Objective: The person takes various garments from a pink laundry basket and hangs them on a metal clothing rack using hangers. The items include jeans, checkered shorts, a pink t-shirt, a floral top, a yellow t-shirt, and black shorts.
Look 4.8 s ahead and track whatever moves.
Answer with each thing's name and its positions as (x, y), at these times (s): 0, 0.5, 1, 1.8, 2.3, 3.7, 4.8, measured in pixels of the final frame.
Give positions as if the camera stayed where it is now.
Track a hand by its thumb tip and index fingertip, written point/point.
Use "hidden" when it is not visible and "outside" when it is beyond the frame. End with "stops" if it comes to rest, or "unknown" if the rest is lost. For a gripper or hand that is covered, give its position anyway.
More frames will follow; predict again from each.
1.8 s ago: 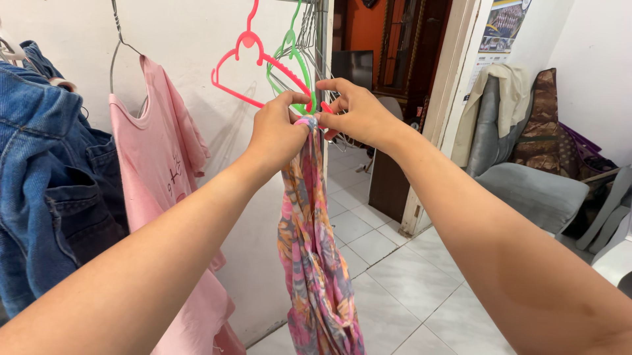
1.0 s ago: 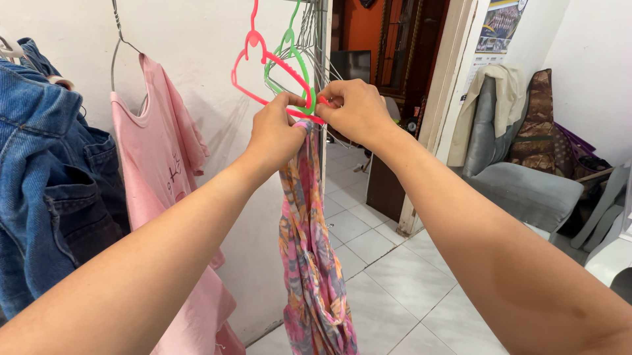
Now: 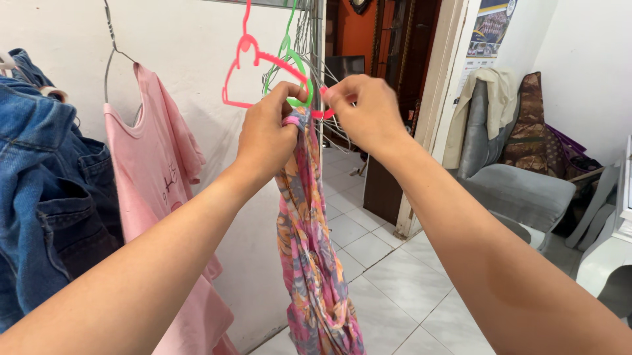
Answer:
pink plastic hanger: (265, 79) (281, 66) (271, 71) (260, 76) (266, 76) (235, 50) (241, 50)
pink and orange floral top: (312, 242) (297, 247) (303, 239) (284, 246) (288, 249) (280, 243) (295, 256)
left hand: (291, 118)/(301, 97) (280, 130)/(288, 114) (268, 104)/(275, 87) (269, 126)/(268, 95) (272, 127)/(277, 98) (243, 115)/(259, 88) (275, 146)/(301, 107)
right hand: (328, 94)/(335, 98) (331, 50)/(340, 57) (309, 70)/(314, 77) (279, 88)/(286, 92) (288, 94)/(286, 85) (290, 99)/(297, 101) (341, 108)/(336, 113)

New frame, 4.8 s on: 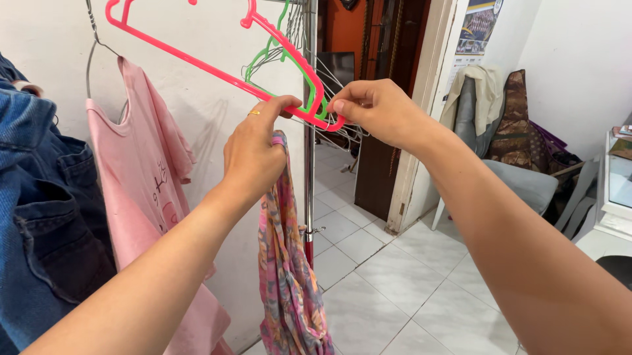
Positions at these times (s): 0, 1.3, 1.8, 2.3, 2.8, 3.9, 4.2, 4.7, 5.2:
pink plastic hanger: (232, 44) (302, 50) (297, 55) (280, 57) (269, 58) (352, 58) (323, 57) (336, 60) (429, 159)
pink and orange floral top: (289, 256) (318, 261) (304, 245) (296, 239) (296, 244) (298, 244) (291, 256) (297, 284) (266, 272)
left hand: (268, 144)/(295, 105) (317, 154)/(344, 112) (284, 131)/(309, 99) (273, 127)/(294, 103) (272, 133)/(292, 113) (300, 123)/(305, 121) (277, 147)/(294, 138) (292, 167)/(315, 156) (237, 143)/(231, 104)
right hand: (335, 106)/(331, 111) (378, 117)/(371, 119) (331, 127)/(325, 129) (313, 132)/(323, 128) (296, 143)/(307, 145) (318, 144)/(326, 142) (317, 145)/(328, 132) (373, 23)/(361, 21) (512, 113)/(484, 145)

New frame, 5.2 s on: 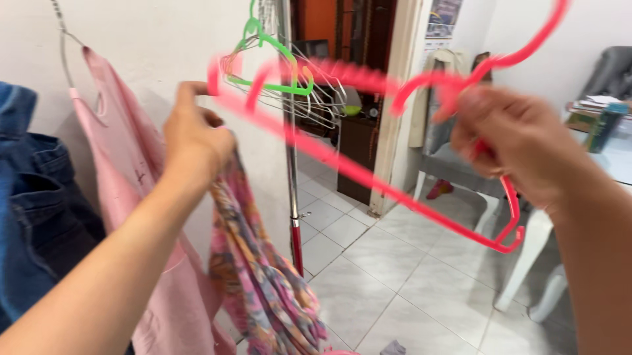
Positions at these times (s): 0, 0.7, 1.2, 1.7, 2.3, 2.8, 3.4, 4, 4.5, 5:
pink plastic hanger: (400, 138) (331, 191) (320, 224) (355, 203) (347, 159) (319, 161) (331, 165) (331, 128) (341, 142) (336, 120)
pink and orange floral top: (257, 256) (256, 264) (267, 251) (297, 244) (274, 255) (285, 259) (310, 264) (314, 249) (317, 247) (323, 240)
left hand: (220, 135)/(211, 97) (225, 129)/(233, 87) (293, 131)/(314, 69) (300, 143)/(307, 116) (291, 140)/(279, 143) (262, 145)/(252, 144) (279, 150)/(268, 153) (264, 120)/(258, 115) (275, 128)/(267, 126) (271, 114)/(266, 109)
right hand: (468, 91)/(446, 122) (353, 154)/(350, 176) (326, 196)/(329, 213) (376, 172)/(361, 185) (323, 254)/(322, 247) (413, 214)/(410, 219) (428, 156)/(425, 162) (440, 130)/(426, 138) (464, 103)/(451, 110) (432, 135)/(427, 132)

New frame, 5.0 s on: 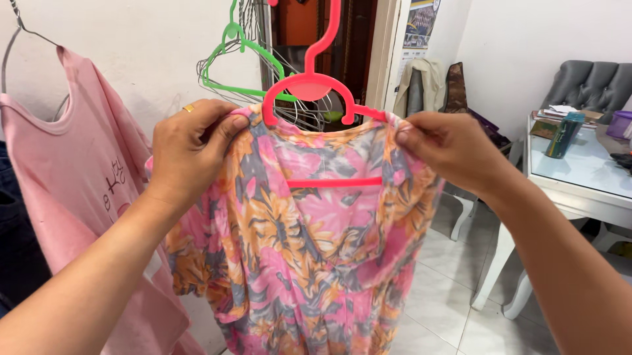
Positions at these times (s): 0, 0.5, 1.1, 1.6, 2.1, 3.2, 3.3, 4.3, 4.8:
pink plastic hanger: (310, 123) (395, 53) (390, 19) (251, 32) hidden (170, 118) stops
pink and orange floral top: (301, 242) (376, 201) (380, 180) (317, 178) hidden (275, 204) (269, 308) stops
pink Hello Kitty t-shirt: (87, 197) (87, 197) (87, 197) (99, 231) (154, 243) (133, 329) stops
left hand: (245, 118)/(240, 113) (204, 96)/(220, 107) (208, 137)/(218, 140) (126, 189)/(135, 191) (182, 208)/(156, 191) (239, 295)/(218, 265) (258, 322)/(242, 289) outside outside
right hand: (403, 136)/(398, 134) (522, 54)/(515, 47) (539, 0)/(531, 4) outside unknown

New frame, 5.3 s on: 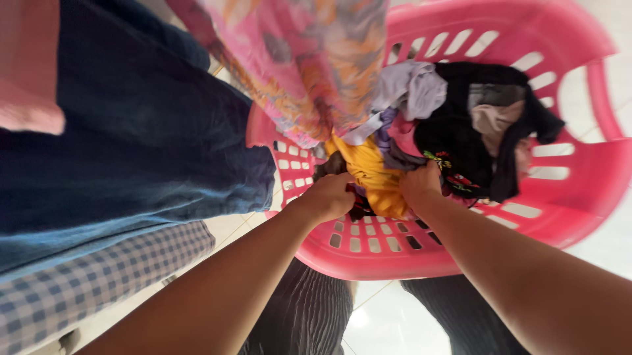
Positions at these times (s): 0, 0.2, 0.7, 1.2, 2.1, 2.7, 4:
yellow cartoon t-shirt: (373, 176) (378, 177) outside hidden hidden hidden hidden
left hand: (349, 196)/(354, 183) (354, 193)/(360, 176) (407, 298)/(413, 195) unknown
right hand: (407, 189)/(402, 178) (416, 202)/(425, 189) (534, 273)/(535, 301) unknown

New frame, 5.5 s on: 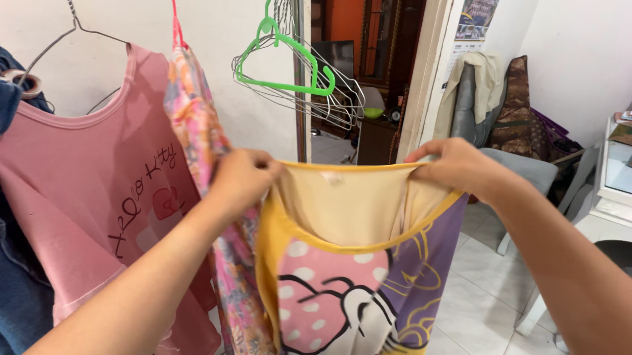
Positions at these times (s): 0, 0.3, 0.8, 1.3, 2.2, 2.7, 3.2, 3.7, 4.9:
green plastic hanger: (281, 61) (281, 61) (279, 61) (312, 22) (291, 57) (320, 54) (428, 151) (430, 199) (392, 180)
yellow cartoon t-shirt: (351, 261) (336, 261) (274, 265) (279, 265) (281, 260) (278, 262) (281, 259) (278, 262) (303, 250)
left hand: (284, 168)/(282, 173) (251, 136)/(260, 148) (263, 138)/(272, 151) (258, 138)/(266, 149) (257, 133)/(264, 145) (253, 132)/(258, 142) (260, 128)/(261, 141) (262, 132)/(263, 145) (348, 155)/(333, 152)
right hand: (418, 176)/(414, 168) (404, 204)/(405, 198) (304, 53)/(320, 48) (340, 6)/(356, 5) (326, 46)/(333, 42) (389, 64)/(389, 70) (454, 141)/(436, 139) (464, 177)/(449, 187) (406, 199)/(415, 188)

